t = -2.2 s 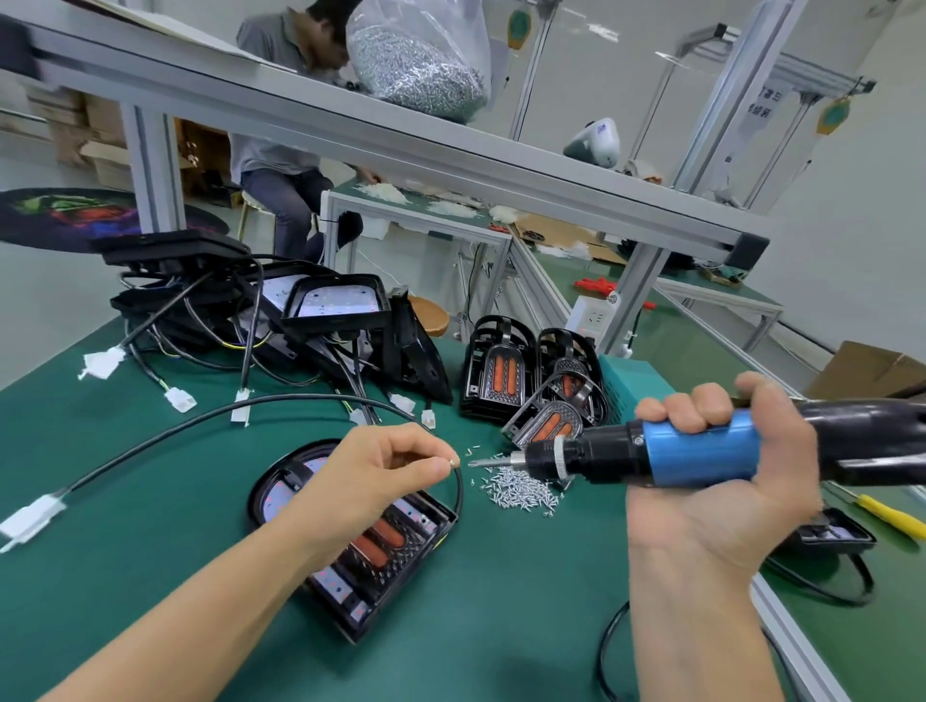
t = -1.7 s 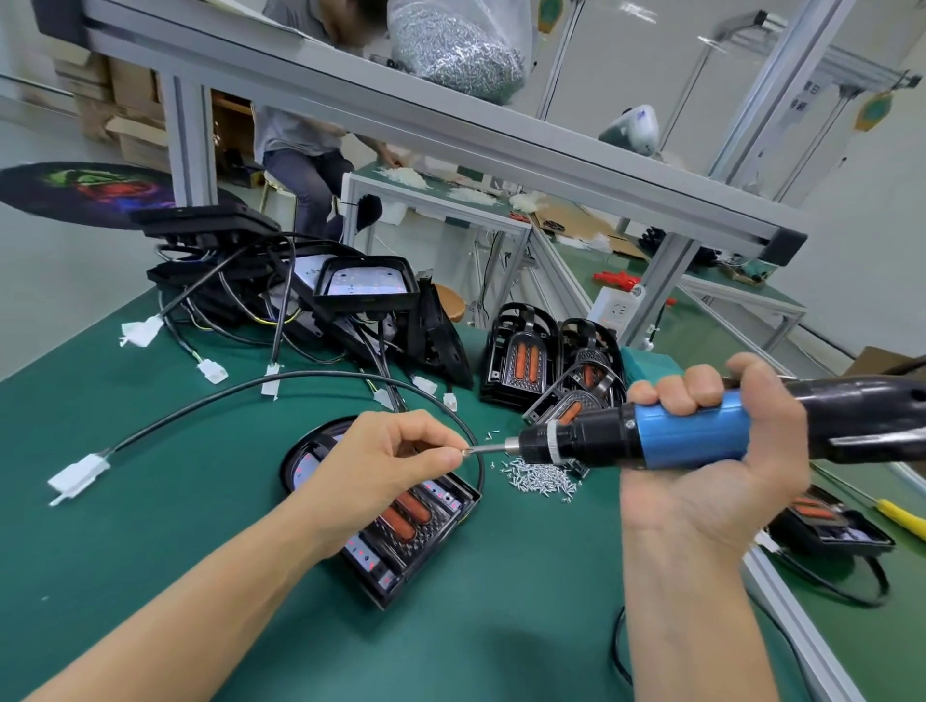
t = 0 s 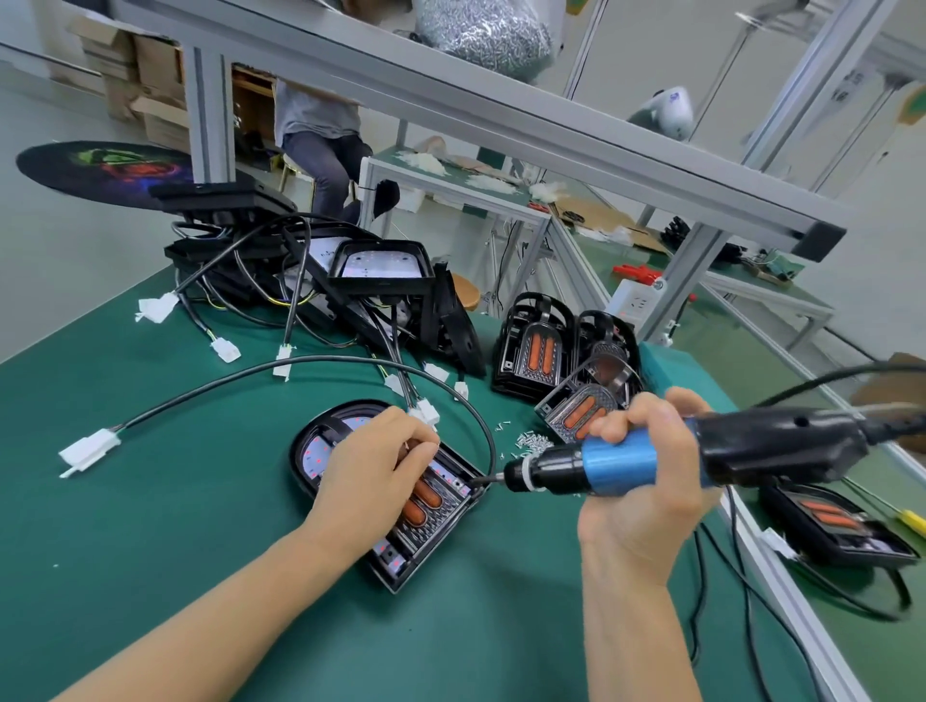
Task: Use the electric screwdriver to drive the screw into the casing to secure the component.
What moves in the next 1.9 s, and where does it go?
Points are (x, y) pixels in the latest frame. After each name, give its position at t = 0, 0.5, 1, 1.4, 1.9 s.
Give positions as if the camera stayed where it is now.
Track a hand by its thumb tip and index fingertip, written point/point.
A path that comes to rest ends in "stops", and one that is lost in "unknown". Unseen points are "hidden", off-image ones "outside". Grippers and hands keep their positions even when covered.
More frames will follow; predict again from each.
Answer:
blue and black electric screwdriver: (658, 456) (734, 496) (813, 537) (816, 520) (663, 456)
small silver screw: hidden hidden hidden (505, 444) (416, 468)
left hand: (428, 441)/(436, 460) (509, 422)/(511, 445) (501, 427)/(515, 445) (502, 446)/(506, 457) (410, 473)/(413, 481)

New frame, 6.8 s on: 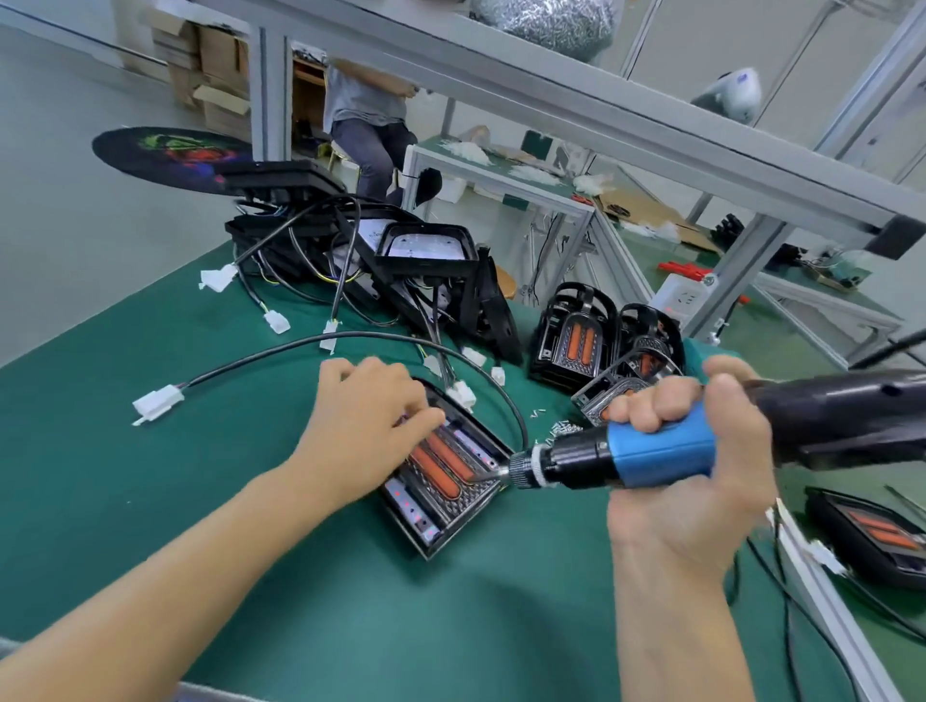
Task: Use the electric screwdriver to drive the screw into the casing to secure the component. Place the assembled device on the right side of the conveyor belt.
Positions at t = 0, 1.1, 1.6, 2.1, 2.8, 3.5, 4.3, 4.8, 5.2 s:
blue and black electric screwdriver: (680, 441) (498, 458) (667, 476) (798, 489) (712, 544) (698, 550) stops
black lamp casing with orange-striped insert: (427, 470) (393, 469) (398, 468) (421, 470) (439, 471) (433, 469) (422, 462) (416, 455) (468, 414)
left hand: (449, 402)/(419, 428) (365, 500)/(439, 447) (360, 508)/(433, 453) (358, 507)/(432, 453) (357, 502)/(433, 450) (357, 502)/(436, 450) (229, 395)/(243, 381) (337, 453)/(353, 454) (429, 417)/(444, 389)
right hand: (698, 383)/(712, 382) (530, 403)/(538, 421) unknown

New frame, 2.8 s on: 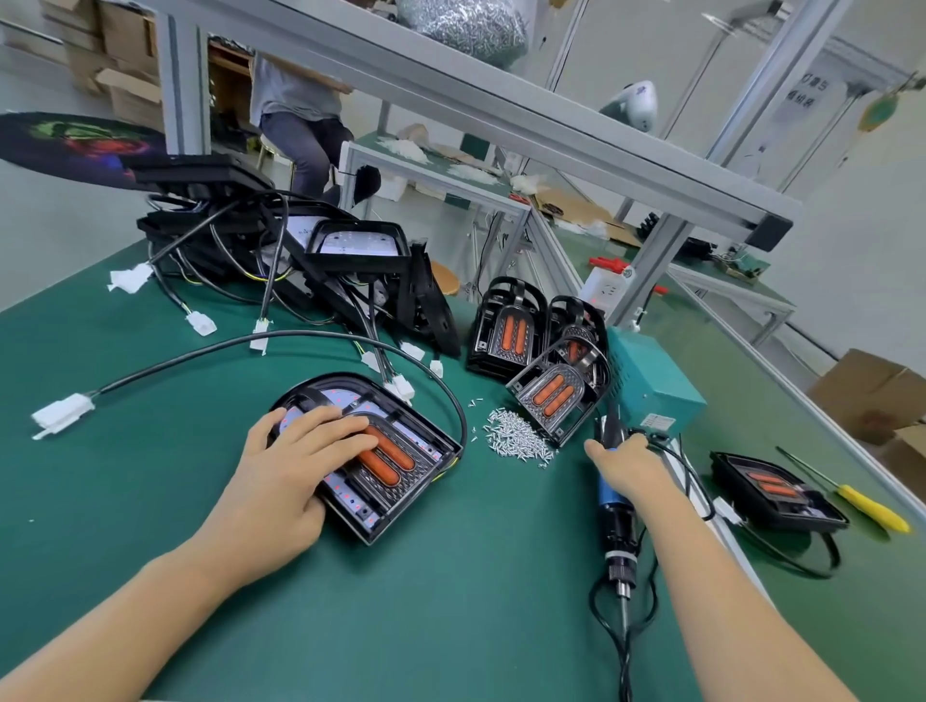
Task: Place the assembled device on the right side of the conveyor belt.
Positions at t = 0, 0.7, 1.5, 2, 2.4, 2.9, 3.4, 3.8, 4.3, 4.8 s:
blue and black electric screwdriver: (615, 499) (574, 491) stops
black lamp casing with orange-striped insert: (369, 456) (363, 455) (356, 452) (347, 443) (389, 397) (607, 376) (897, 528) outside (911, 589) (900, 560)
left hand: (294, 499)/(371, 443) (294, 499)/(374, 442) (149, 401)/(166, 386) (272, 453)/(289, 453) (364, 409)/(377, 380) (518, 376)/(550, 340) (783, 479)/(820, 469) (836, 549)/(828, 550) (806, 579)/(805, 529) (782, 569)/(788, 530)
right hand: (589, 441)/(636, 446) (533, 397)/(555, 392) (379, 407)/(442, 370) (406, 411)/(414, 401) (447, 404)/(454, 374) (600, 427)/(604, 379) (875, 570)/(894, 535) (909, 650)/(918, 633) (882, 611)/outside (814, 567)/(897, 604)

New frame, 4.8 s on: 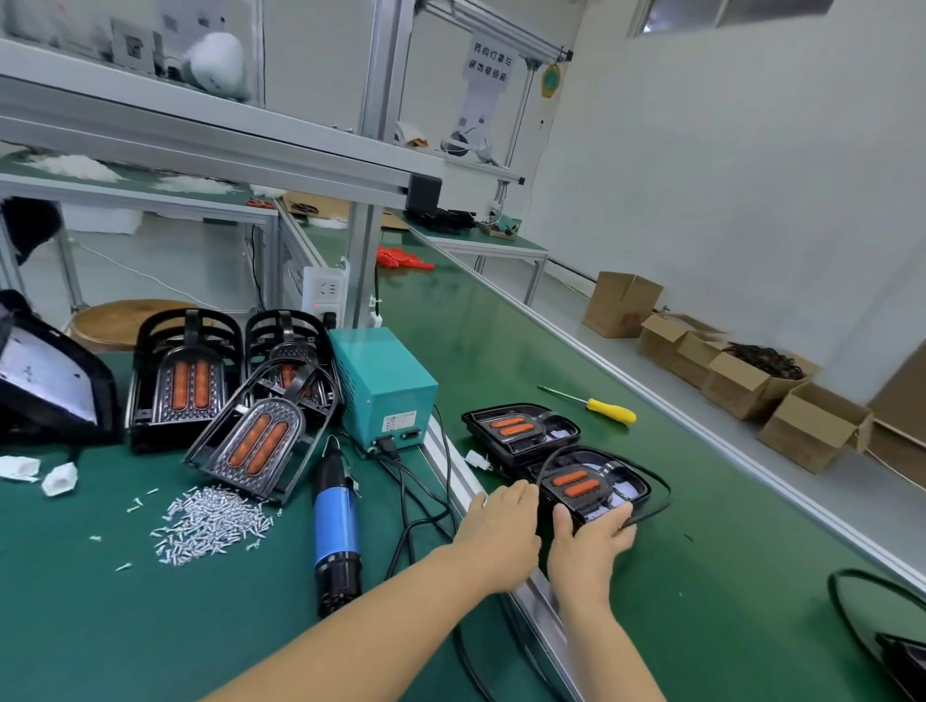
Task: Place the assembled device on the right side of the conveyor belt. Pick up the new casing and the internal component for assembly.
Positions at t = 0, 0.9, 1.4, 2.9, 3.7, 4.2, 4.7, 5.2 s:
black lamp casing with orange-striped insert: (590, 489) (546, 488) stops
black insert with two orange strips: (260, 440) (260, 440) (260, 440) (260, 440) (260, 440) (260, 440) (273, 432) (260, 405)
left hand: (531, 527)/(533, 481) (364, 484)/(377, 412) outside outside outside outside outside outside
right hand: (560, 505)/(625, 503) (387, 445)/(421, 409) outside/(76, 417) outside outside (122, 499)/(128, 498) (324, 422)/(349, 404) (330, 385)/(333, 399)

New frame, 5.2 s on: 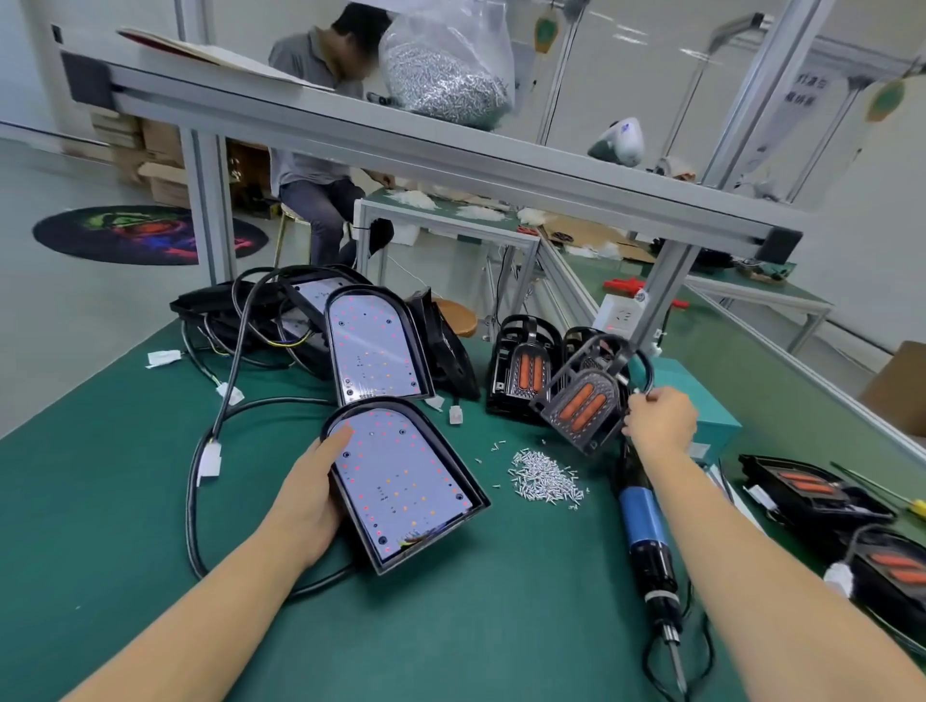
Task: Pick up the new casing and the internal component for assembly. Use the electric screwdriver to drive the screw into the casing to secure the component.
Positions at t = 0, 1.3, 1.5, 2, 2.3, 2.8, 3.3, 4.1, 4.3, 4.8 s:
blue and black electric screwdriver: (642, 518) (642, 518) (642, 518) (642, 518) (641, 525) (643, 514) (644, 515) (699, 413) (663, 396) (644, 381)
black casing with white LED board: (405, 482) (377, 517) (375, 517) (385, 525) stops
black insert with two orange strips: (586, 401) (398, 515) (393, 514) (402, 523) stops
small silver screw: hidden hidden hidden hidden hidden hidden hidden (459, 440) (426, 448) (417, 446)
left hand: (351, 430)/(371, 427) (341, 461)/(358, 458) (316, 479)/(329, 458) (318, 479)/(315, 459) (407, 418)/(418, 416) (493, 485)/(493, 466) (487, 460)/(496, 471) (465, 470)/(463, 445) (419, 461)/(431, 445) (410, 454)/(423, 451)
right hand: (639, 400)/(636, 413) (414, 446)/(409, 419) (421, 468)/(417, 444) (498, 456)/(491, 439) (618, 508)/(646, 506) (628, 528)/(660, 522) (623, 519)/(660, 520) (680, 346)/(696, 357) (646, 340)/(659, 343) (614, 328)/(644, 321)

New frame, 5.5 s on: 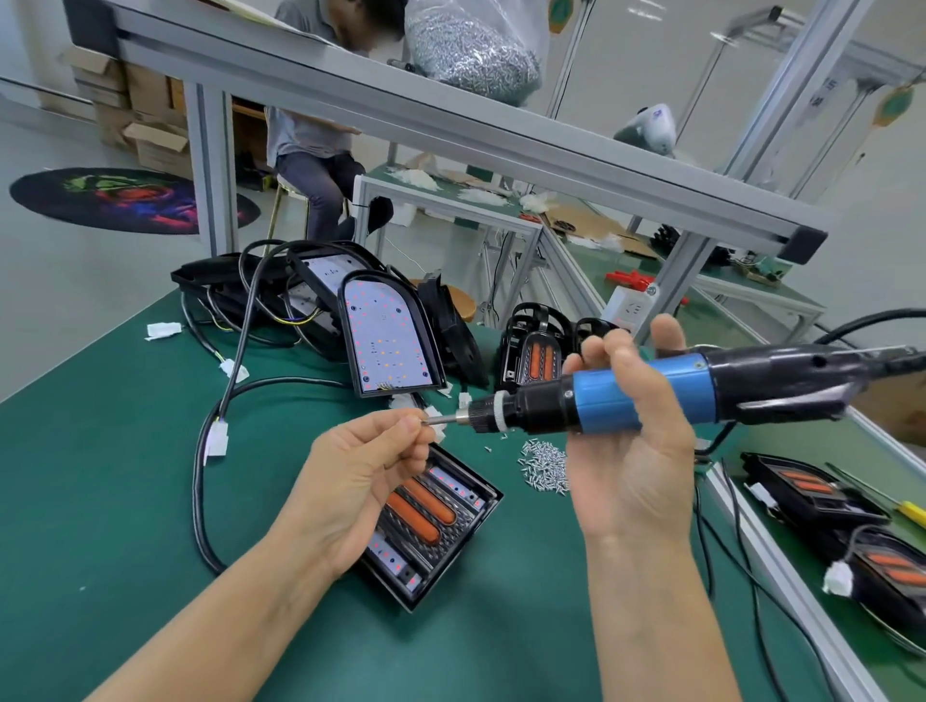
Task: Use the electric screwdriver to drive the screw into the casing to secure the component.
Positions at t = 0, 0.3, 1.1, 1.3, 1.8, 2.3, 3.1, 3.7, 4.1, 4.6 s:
blue and black electric screwdriver: (651, 392) (640, 410) (541, 383) (533, 379) (518, 366) (502, 364) (495, 364) (509, 371) (584, 365) (756, 451)
black casing with white LED board: (417, 521) (417, 521) (417, 504) (418, 504) (423, 503) (423, 502) (420, 503) (421, 504) (406, 502) (387, 506)
black insert with two orange strips: (421, 511) (421, 511) (421, 511) (421, 511) (421, 511) (421, 511) (429, 503) (426, 515) (412, 506) (394, 505)
small silver screw: (425, 421) (420, 414) (390, 445) (388, 444) (391, 442) (387, 444) hidden hidden hidden hidden
left hand: (418, 430)/(433, 422) (412, 420)/(424, 416) (410, 487)/(350, 388) (410, 490)/(355, 391) (423, 484)/(366, 390) (414, 479)/(363, 399) (411, 478)/(362, 401) (409, 466)/(373, 403) (390, 465)/(345, 413) (339, 474)/(300, 428)
right hand: (606, 349)/(654, 315) (603, 361)/(649, 350) (504, 358)/(546, 328) (501, 354)/(543, 324) (477, 346)/(519, 311) (461, 355)/(495, 333) (444, 372)/(480, 349) (447, 381)/(475, 357) (535, 334)/(576, 309) (746, 389)/(765, 405)

